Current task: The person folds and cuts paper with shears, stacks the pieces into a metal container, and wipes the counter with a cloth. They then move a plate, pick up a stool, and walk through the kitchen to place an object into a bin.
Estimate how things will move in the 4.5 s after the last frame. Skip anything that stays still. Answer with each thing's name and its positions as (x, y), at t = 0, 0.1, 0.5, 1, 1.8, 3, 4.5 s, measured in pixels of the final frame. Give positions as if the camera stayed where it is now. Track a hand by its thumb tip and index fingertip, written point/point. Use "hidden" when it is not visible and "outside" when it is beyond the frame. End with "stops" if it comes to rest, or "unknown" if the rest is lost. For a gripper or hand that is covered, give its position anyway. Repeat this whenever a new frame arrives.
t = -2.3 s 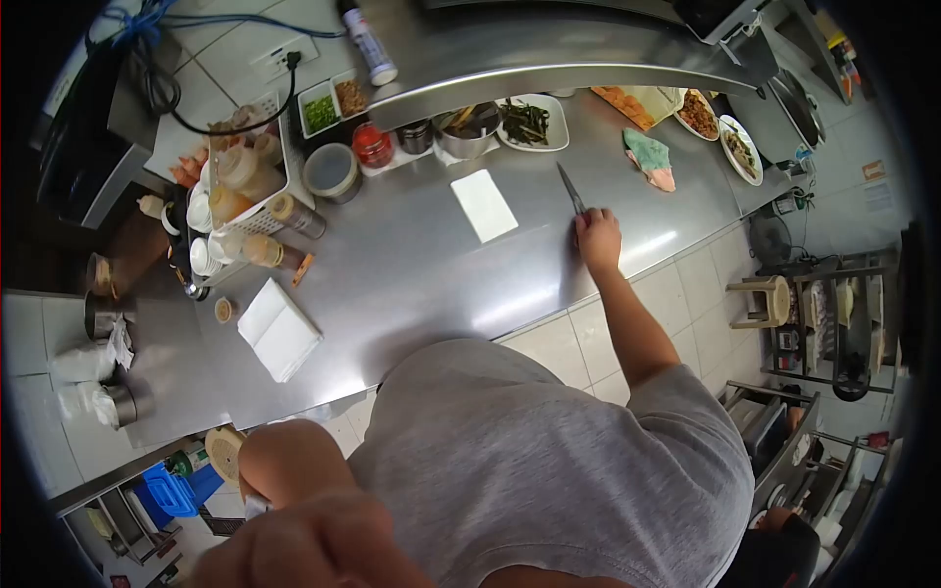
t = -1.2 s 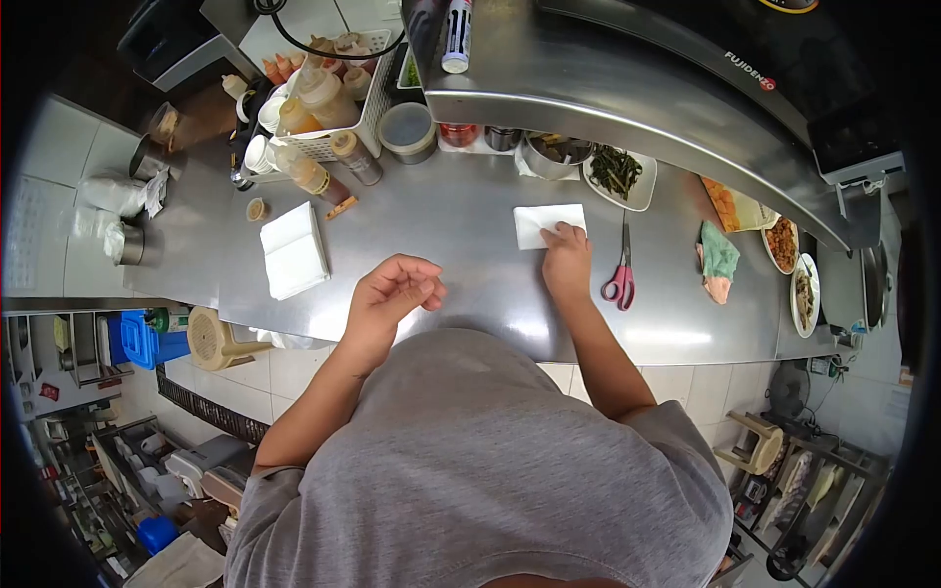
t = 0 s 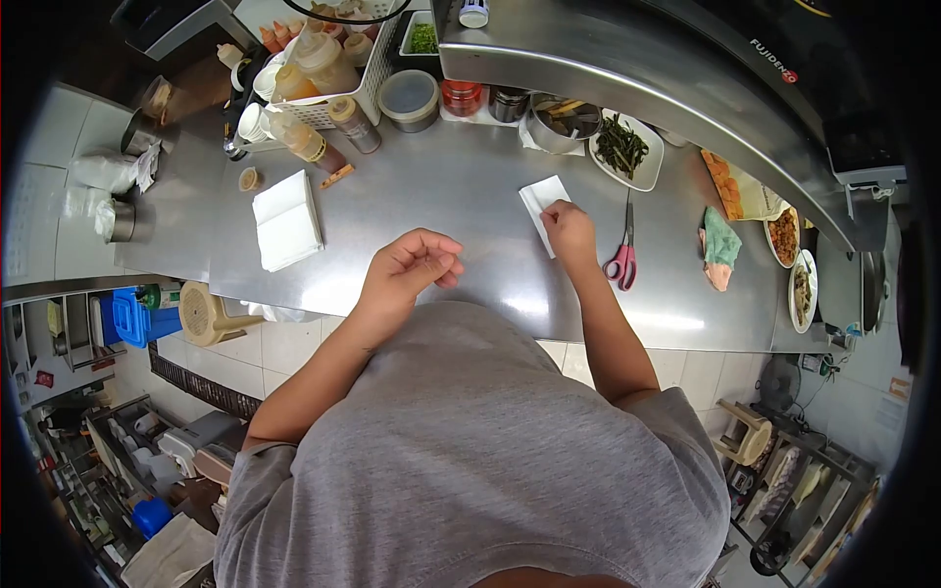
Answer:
white paper towel: (544, 207) (542, 207) (470, 199) (450, 217) (450, 230) (448, 250) (447, 238)
white paper towel: hidden hidden (528, 202) (528, 202) (528, 202) (528, 202) (574, 205)
left hand: (446, 253)/(457, 248) (446, 254)/(457, 250) (434, 217)/(466, 226) (464, 255)/(466, 184) (427, 207)/(474, 209) (457, 236)/(459, 195) (413, 252)/(424, 232)
right hand: (546, 210)/(552, 210) (549, 208)/(552, 211) (531, 216)/(525, 210) (478, 218)/(472, 219) (470, 224)/(464, 228) (495, 223)/(486, 223) (587, 214)/(584, 206)

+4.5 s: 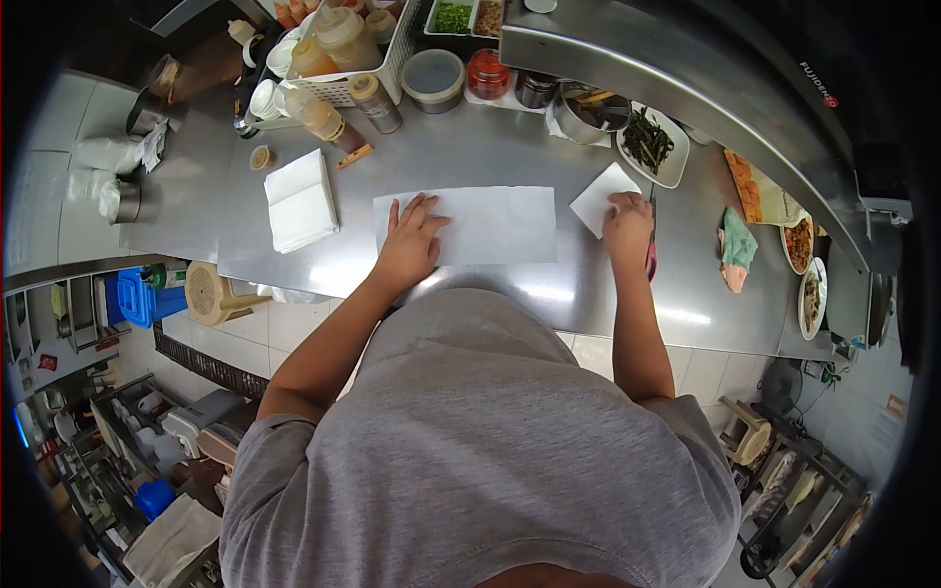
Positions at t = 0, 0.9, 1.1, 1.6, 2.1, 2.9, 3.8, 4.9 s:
white paper towel: (603, 198) (605, 188) (604, 187) (608, 200) (608, 189) (610, 201) (514, 209) (507, 209)
left hand: (434, 237)/(446, 218) (447, 236)/(452, 220) (445, 234)/(450, 218) (447, 233)/(455, 217) (445, 227)/(453, 208) (461, 237)/(468, 220) (496, 243)/(504, 176) (507, 225)/(511, 200)
right hand: (611, 207)/(609, 199) (596, 204)/(604, 200) (608, 202)/(611, 196) (608, 211)/(609, 212) (607, 207)/(611, 199) (620, 200)/(625, 199) (514, 210)/(505, 210) (509, 211)/(499, 214)

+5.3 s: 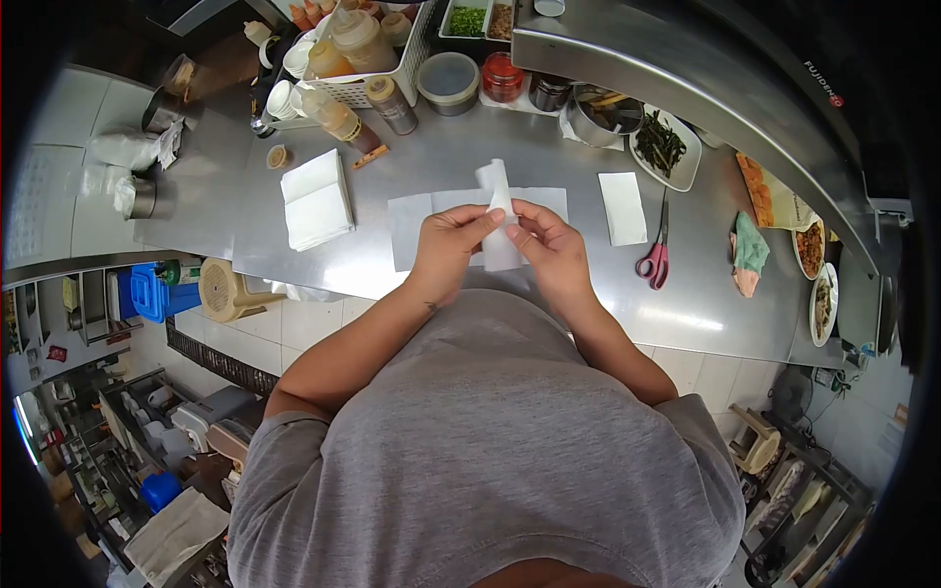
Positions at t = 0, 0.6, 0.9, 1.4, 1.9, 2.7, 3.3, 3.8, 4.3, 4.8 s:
white paper towel: (498, 215) (507, 200) (506, 199) (502, 219) (499, 225) (477, 230) (478, 230) (405, 230) stops
white paper towel: (622, 209) (622, 209) (622, 209) (622, 209) (622, 209) (622, 209) (623, 200) (486, 224) (483, 199) (485, 220)
left hand: (492, 204)/(501, 210) (497, 205)/(511, 213) (494, 202)/(510, 209) (497, 205)/(501, 210) (456, 212)/(458, 214) (392, 228)/(390, 231) (394, 227)/(385, 223) (441, 164)/(516, 187) (445, 173)/(524, 186) (462, 174)/(517, 188)
right hand: (514, 224)/(510, 209) (500, 239)/(520, 184) (499, 237)/(518, 184) (516, 221)/(512, 189) (542, 209)/(526, 205) (558, 220)/(567, 225) (584, 206)/(597, 206) (528, 220)/(523, 208) (497, 229)/(503, 219) (514, 217)/(508, 222)

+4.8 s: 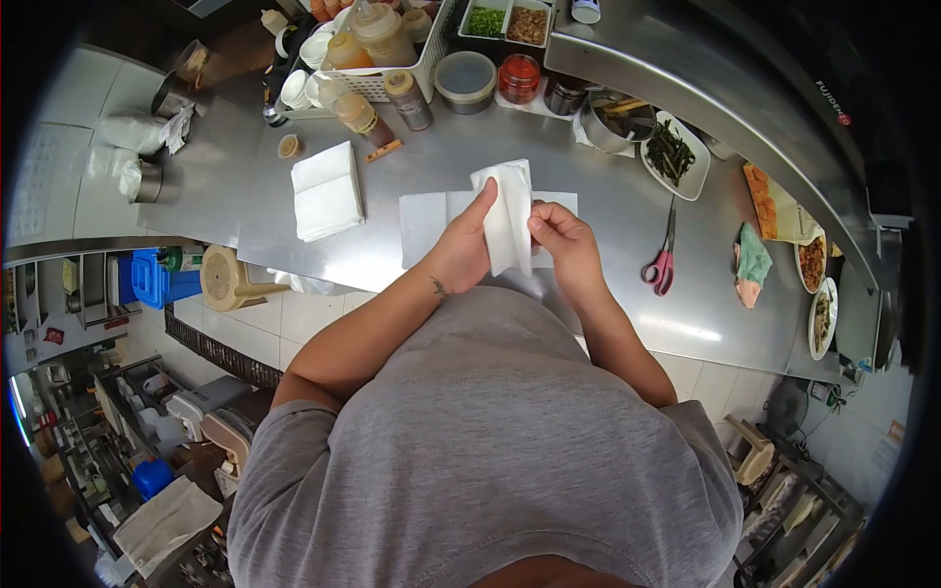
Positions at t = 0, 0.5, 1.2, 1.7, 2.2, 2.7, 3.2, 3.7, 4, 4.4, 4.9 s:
white paper towel: (507, 216) (519, 228) (527, 223) (511, 210) (518, 234) (552, 191) (542, 192) (559, 205) (541, 193) (462, 178) (322, 227)
white paper towel: hidden hidden hidden hidden hidden (476, 178) (476, 178) (476, 178) (476, 178) (481, 156) (485, 136)
left hand: (481, 170)/(533, 188) (506, 203)/(513, 199) (498, 205)/(503, 196) (480, 206)/(490, 203) (465, 193)/(504, 185) (515, 169)/(540, 171) (499, 167)/(538, 176) (549, 205)/(550, 183) (471, 177)/(481, 178) (370, 136)/(387, 123) (177, 188)/(198, 164)
right hand: (529, 216)/(523, 221) (555, 198)/(539, 201) (546, 210)/(549, 204) (561, 193)/(558, 179) (572, 196)/(573, 173) (542, 202)/(555, 174) (552, 193)/(549, 175) (556, 198)/(564, 181) (614, 195)/(619, 178) (528, 187)/(531, 155) (496, 139)/(512, 108)

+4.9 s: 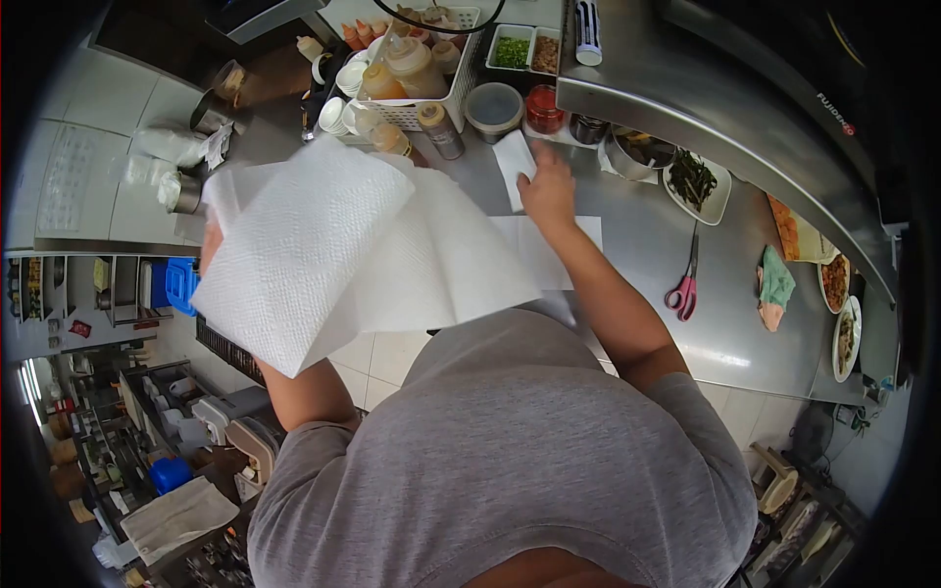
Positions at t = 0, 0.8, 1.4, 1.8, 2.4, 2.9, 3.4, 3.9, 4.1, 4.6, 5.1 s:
white paper towel: (360, 250) (414, 218) (519, 272) (509, 253) (513, 251) (444, 256) stops
white paper towel: (513, 166) (520, 169) (524, 171) (524, 171) (524, 171) (524, 171) (520, 169) (484, 212) (491, 231) (478, 257) (497, 269)
left hand: (225, 205)/(244, 185) (332, 215)/(332, 192) (454, 264)/(459, 245) (445, 238)/(442, 238) (447, 237)/(436, 243) (491, 248)/(488, 219) (490, 262)/(482, 217) (425, 206)/(478, 194) (414, 236)/(477, 210) (392, 275)/(450, 234) (406, 285)/(350, 204)
right hand: (523, 170)/(538, 139) (507, 200)/(495, 179) (616, 225)/(607, 197) (586, 237)/(592, 231) (598, 239)/(604, 222) (492, 244)/(488, 209) (519, 195)/(531, 172) (471, 237)/(468, 238) (466, 265)/(464, 260) (455, 278)/(452, 282) (470, 295)/(476, 289)

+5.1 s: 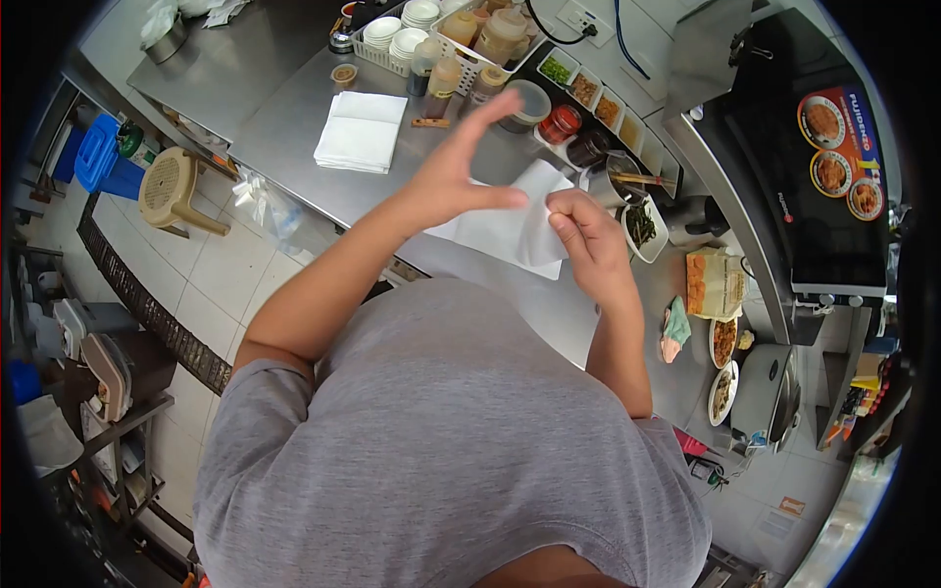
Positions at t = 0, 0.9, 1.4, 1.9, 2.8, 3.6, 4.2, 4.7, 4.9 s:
pink-handled scissors: (615, 299) (615, 299) (615, 299) (615, 299) (603, 314) (590, 265) (591, 262) (583, 263) (590, 266)
white paper towel: (540, 210) (547, 226) (487, 224) (490, 225) (499, 206) (541, 182) (542, 186) (538, 182) (544, 197)
left hand: (519, 173)/(501, 86) (474, 187)/(469, 189) (433, 187)/(425, 189) (439, 182)/(434, 167) (502, 190)/(527, 188) (542, 160)/(598, 145) (545, 167)/(603, 149) (544, 163)/(600, 146) (547, 173)/(605, 157)
right hand: (562, 207)/(564, 206) (639, 231)/(633, 236) (560, 231)/(565, 241) (577, 234)/(585, 240) (595, 335)/(595, 317) (602, 334)/(571, 277) (602, 333)/(573, 277) (580, 320)/(567, 281) (595, 331)/(569, 276)

